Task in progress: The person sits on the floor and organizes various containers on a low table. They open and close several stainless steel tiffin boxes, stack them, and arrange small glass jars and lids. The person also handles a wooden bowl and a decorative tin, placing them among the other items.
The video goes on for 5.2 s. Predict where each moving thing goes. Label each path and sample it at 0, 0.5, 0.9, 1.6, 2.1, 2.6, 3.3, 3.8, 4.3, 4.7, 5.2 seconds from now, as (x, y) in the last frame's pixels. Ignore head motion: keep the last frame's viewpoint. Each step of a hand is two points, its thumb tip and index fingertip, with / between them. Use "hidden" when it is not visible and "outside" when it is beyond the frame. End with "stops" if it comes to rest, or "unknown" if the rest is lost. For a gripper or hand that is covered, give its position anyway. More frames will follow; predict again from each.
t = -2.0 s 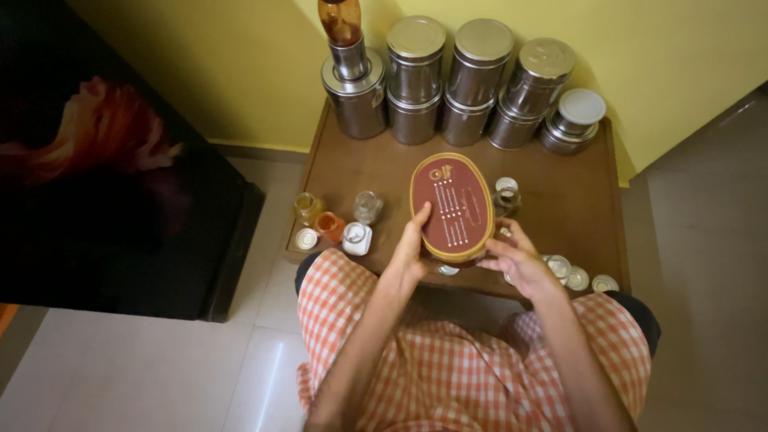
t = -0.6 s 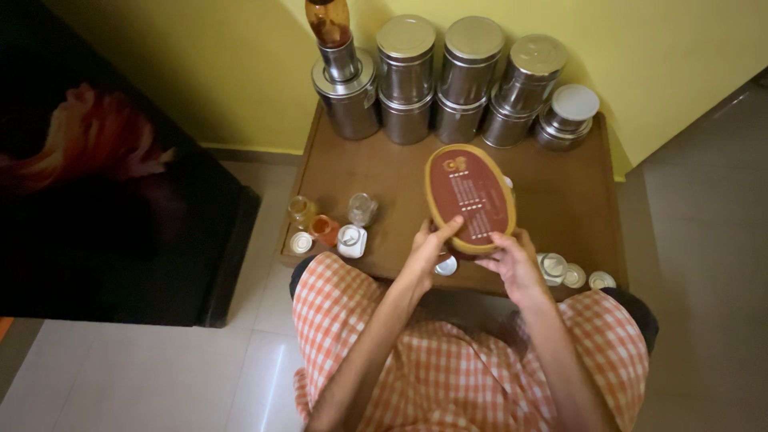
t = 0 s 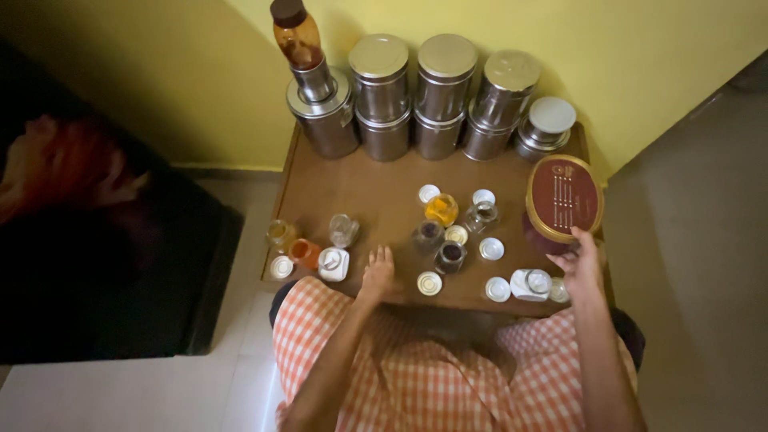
oval maroon tub with gold rim: (563, 203) (557, 202) (551, 203) (550, 205) (563, 193) (548, 169) (548, 165) stops
left hand: (396, 280)/(387, 243) (391, 284)/(391, 250) (387, 291)/(389, 248) (389, 291)/(391, 249) (387, 290)/(389, 249) (387, 289)/(387, 247) (392, 289)/(383, 242) (390, 285)/(388, 246) (384, 284)/(387, 257) (382, 276)/(381, 250) (382, 255)/(385, 257)
right hand: (575, 230)/(573, 227) (573, 230)/(579, 231) (569, 233)/(572, 237) (572, 222)/(567, 230) (562, 218)/(560, 219) (541, 190)/(543, 191) (541, 185)/(544, 185) (544, 187)/(547, 187) (558, 152)/(594, 146) (523, 122)/(561, 101) (542, 131)/(575, 120)

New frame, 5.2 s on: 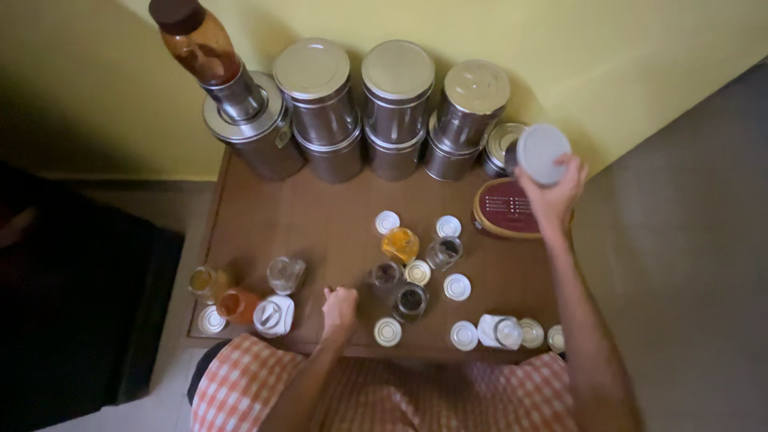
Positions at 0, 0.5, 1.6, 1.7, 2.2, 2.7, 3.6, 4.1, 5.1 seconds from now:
oval maroon tub with gold rim: (516, 209) (516, 209) (516, 209) (516, 209) (516, 209) (516, 209) (516, 209) (516, 209) (530, 165)
small steel container with white lid: (540, 154) (508, 260) stops
short round steel tin: (503, 149) (503, 149) (516, 148) (520, 148) (521, 152) (558, 126) (585, 274) (558, 279) (558, 285)
right hand: (519, 172)/(557, 161) (500, 288)/(527, 266) (492, 166)/(531, 145) (490, 164)/(539, 141) (493, 162)/(549, 142) (527, 137)/(584, 132) (555, 295)/(611, 288) (528, 302)/(584, 285) (501, 191)/(518, 164)

